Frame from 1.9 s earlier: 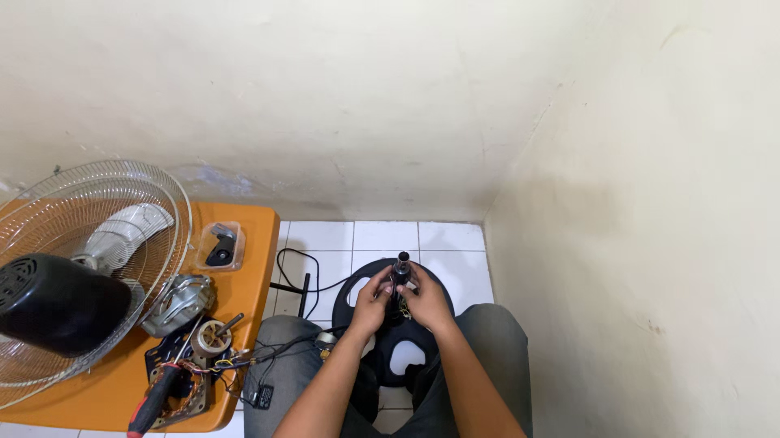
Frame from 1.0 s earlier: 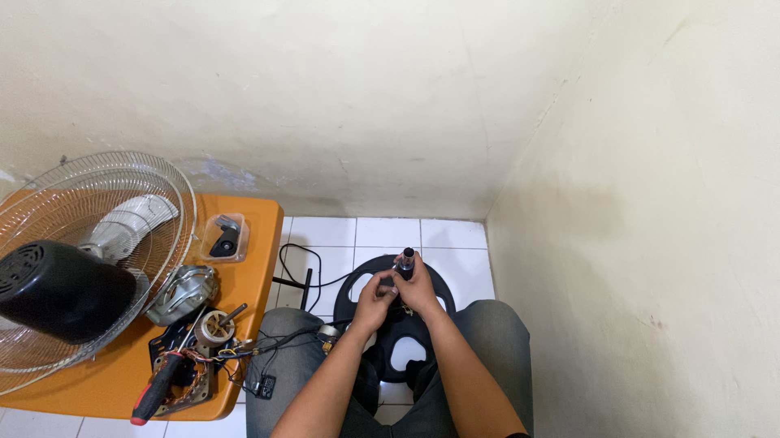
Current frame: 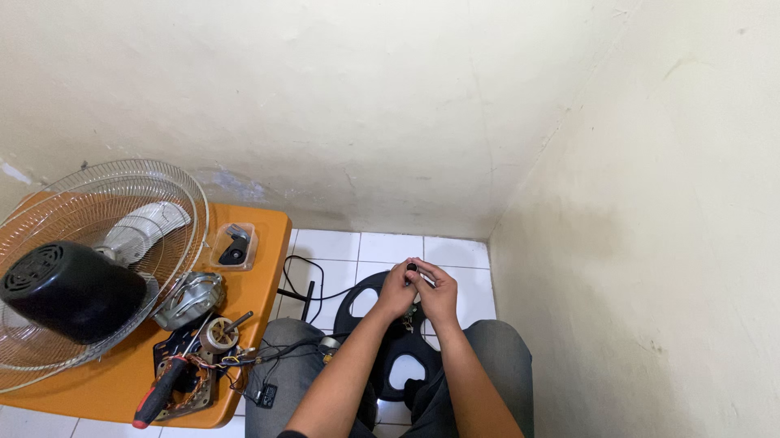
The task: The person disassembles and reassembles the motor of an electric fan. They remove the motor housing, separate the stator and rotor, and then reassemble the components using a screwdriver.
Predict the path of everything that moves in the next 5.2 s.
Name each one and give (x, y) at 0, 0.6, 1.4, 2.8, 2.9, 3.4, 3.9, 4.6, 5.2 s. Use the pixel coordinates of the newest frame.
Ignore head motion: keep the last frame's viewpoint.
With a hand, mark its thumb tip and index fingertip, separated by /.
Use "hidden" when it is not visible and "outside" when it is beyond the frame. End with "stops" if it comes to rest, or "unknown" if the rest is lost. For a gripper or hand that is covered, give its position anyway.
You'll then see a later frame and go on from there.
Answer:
black and red screwdriver: (166, 383) (166, 383) (140, 376) (138, 380) (128, 385) (110, 391) (139, 372) (139, 382) (135, 372)
left hand: (417, 277)/(417, 260) (390, 305)/(396, 283) (186, 373)/(191, 361) (140, 396)/(130, 375) (127, 404)/(119, 383) (108, 410)/(96, 394) (141, 385)/(130, 371) (133, 395)/(125, 387) (135, 381)/(124, 378)
right hand: (408, 271)/(411, 257) (403, 272)/(408, 254) (338, 318)/(342, 299) (220, 382)/(214, 356) (218, 382)/(215, 355) (217, 380)/(217, 352) (214, 381)/(215, 357) (215, 386)/(216, 361) (217, 386)/(218, 363)

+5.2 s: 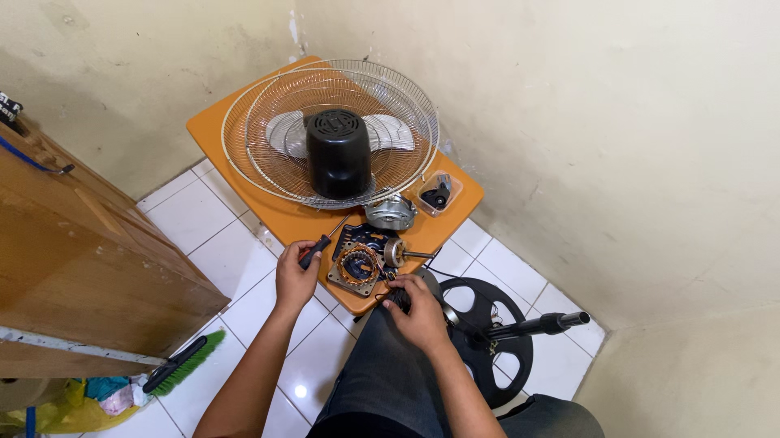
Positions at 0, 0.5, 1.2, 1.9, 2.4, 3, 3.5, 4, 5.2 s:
black and red screwdriver: (319, 246) (318, 249) (365, 268) (321, 267) (325, 268) (323, 269) (329, 279) (356, 265) (350, 268)
copper-wound motor stator: (356, 269) (356, 269) (356, 269) (356, 269) (358, 270) (354, 274) (363, 295) (418, 287) (435, 281)
left hand: (318, 253)/(312, 245) (314, 262)/(309, 247) (360, 289)/(360, 276) (334, 272)/(324, 265) (346, 273)/(338, 284) (339, 279)/(336, 278) (345, 292)/(347, 291) (359, 275)/(353, 258) (363, 277)/(337, 246)
right hand: (385, 303)/(391, 286) (391, 301)/(396, 284) (435, 292)/(435, 288) (379, 303)/(396, 273) (372, 303)/(386, 276) (397, 278)/(412, 261) (354, 330)/(388, 278) (398, 298)/(428, 263) (421, 288)/(447, 264)

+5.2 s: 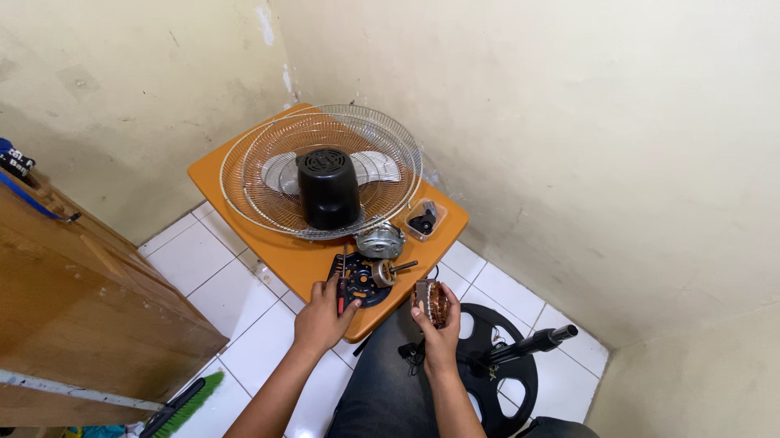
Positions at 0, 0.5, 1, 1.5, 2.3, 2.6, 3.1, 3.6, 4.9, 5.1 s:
black and red screwdriver: (342, 292) (345, 267) (340, 278) (336, 288) stops
copper-wound motor stator: (430, 303) (444, 300) (455, 304) (461, 305) (468, 307) (465, 308) (477, 311) (540, 351) (532, 365) (532, 366)
cylindrical rotor with shaft: (384, 273) (384, 273) (388, 270) (387, 272) (390, 274) (388, 274) (425, 299) (503, 338) (565, 367) (568, 370)
left hand: (359, 302)/(333, 273) (360, 294)/(350, 276) (394, 290)/(376, 257) (393, 286)/(370, 260) (394, 289)/(372, 261) (394, 289)/(373, 260) (429, 317)/(416, 282) (488, 350)/(489, 322) (530, 388)/(537, 336) (531, 383)/(540, 340)
right hand: (415, 310)/(440, 286) (438, 304)/(455, 288) (467, 304)/(459, 290) (471, 306)/(466, 292) (480, 307)/(471, 293) (480, 308)/(468, 294) (492, 314)/(479, 298) (569, 363)/(548, 335) (562, 371)/(541, 339) (566, 372)/(541, 340)

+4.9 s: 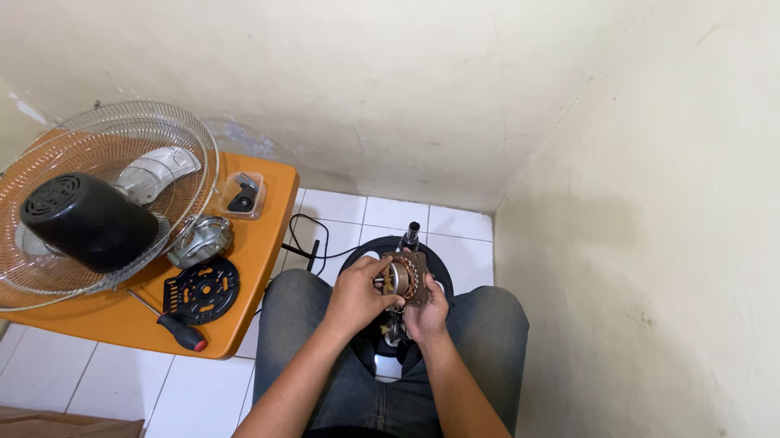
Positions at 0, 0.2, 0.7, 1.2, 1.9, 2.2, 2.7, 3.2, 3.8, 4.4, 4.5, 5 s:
cylindrical rotor with shaft: (396, 279) (398, 279) (397, 279) (398, 275) (401, 280) (413, 283) (416, 286) (416, 282) (413, 282) (411, 286) (410, 284) (404, 285)
left hand: (402, 304)/(390, 256) (400, 300)/(393, 258) (399, 299)/(395, 261) (398, 292)/(392, 270) (390, 284)/(393, 274) (407, 289)/(411, 281) (411, 289)/(415, 281) (409, 287)/(410, 278) (407, 286)/(408, 277) (409, 288)/(411, 280) (405, 287)/(407, 279) (397, 290)/(398, 282)
right hand: (432, 271)/(407, 253) (436, 269)/(410, 252) (430, 270)/(407, 255) (432, 270)/(414, 254) (433, 273)/(412, 262) (446, 279)/(413, 259) (452, 272)/(415, 258) (455, 269)/(421, 258) (454, 268)/(419, 258) (453, 271)/(413, 259) (451, 273)/(412, 258) (433, 274)/(409, 259)

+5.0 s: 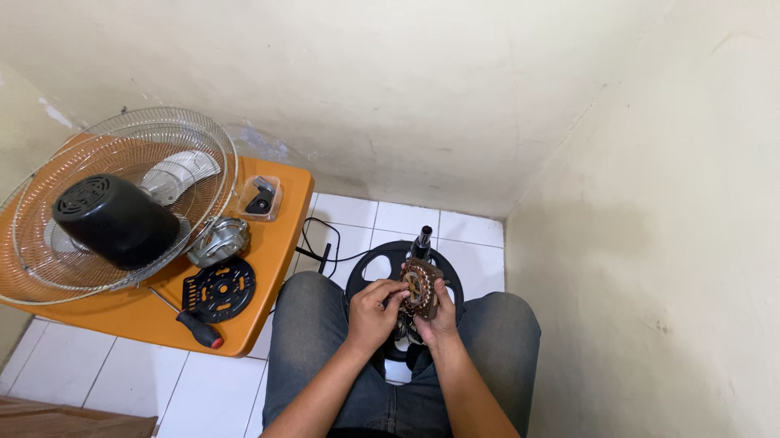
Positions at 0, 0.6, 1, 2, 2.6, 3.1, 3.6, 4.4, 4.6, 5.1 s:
copper-wound motor stator: (420, 290) (404, 296) (372, 294) (288, 313) (295, 310) (296, 311) (298, 307) (444, 295) (461, 299) (452, 307)
cylindrical rotor with shaft: (412, 288) (396, 296) (366, 295) (283, 316) (291, 313) (292, 313) (295, 308) hidden hidden hidden
silver motor housing cover: (219, 242) (219, 242) (219, 242) (219, 242) (223, 245) (220, 252) (231, 252) (414, 285) (433, 294) (429, 306)
left hand: (405, 293)/(406, 285) (389, 300)/(390, 292) (318, 304)/(319, 295) (222, 312)/(219, 307) (218, 274)/(207, 254) (215, 280)/(213, 267) (217, 278)/(207, 264) (383, 284)/(391, 269) (405, 286)/(412, 274) (407, 288)/(412, 280)
right hand: (440, 278)/(417, 263) (413, 282)/(400, 277) (383, 277)/(367, 273) (290, 295)/(284, 296) (299, 292)/(292, 291) (304, 292)/(293, 294) (311, 287)/(293, 288) (461, 276)/(434, 263) (474, 287)/(444, 271) (471, 291)/(438, 278)

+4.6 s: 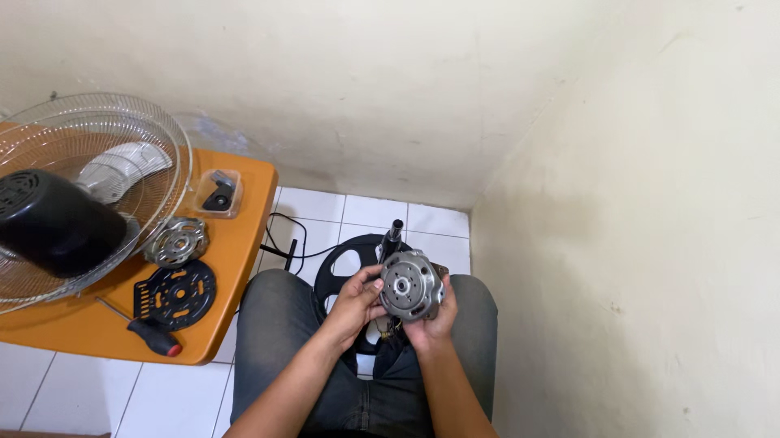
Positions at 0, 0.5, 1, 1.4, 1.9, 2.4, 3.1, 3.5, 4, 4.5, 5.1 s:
copper-wound motor stator: (436, 290) (428, 297) (429, 293) (412, 290) (418, 294) (422, 294) (412, 289) (419, 288) hidden hidden (399, 285)
silver motor housing cover: (409, 286) (405, 298) (408, 295) (375, 278) (396, 288) (403, 289) (394, 287) (400, 284) (407, 286) (407, 285) (382, 281)
left hand: (381, 279)/(388, 267) (383, 280)/(387, 273) (429, 321)/(383, 269) (398, 306)/(360, 253) (411, 324)/(381, 254) (409, 324)/(384, 257) (417, 311)/(377, 268) (415, 313)/(383, 263) (395, 300)/(380, 266) (394, 301)/(376, 274) (408, 311)/(369, 273)
right hand: (449, 277)/(420, 263) (446, 281)/(413, 269) (439, 279)/(413, 270) (434, 278)/(411, 270) (432, 277)/(406, 269) (434, 279)/(410, 271) (425, 280)/(403, 272) (429, 279)/(405, 269) (444, 275)/(409, 265) (443, 276)/(413, 265) (427, 287)/(402, 266)

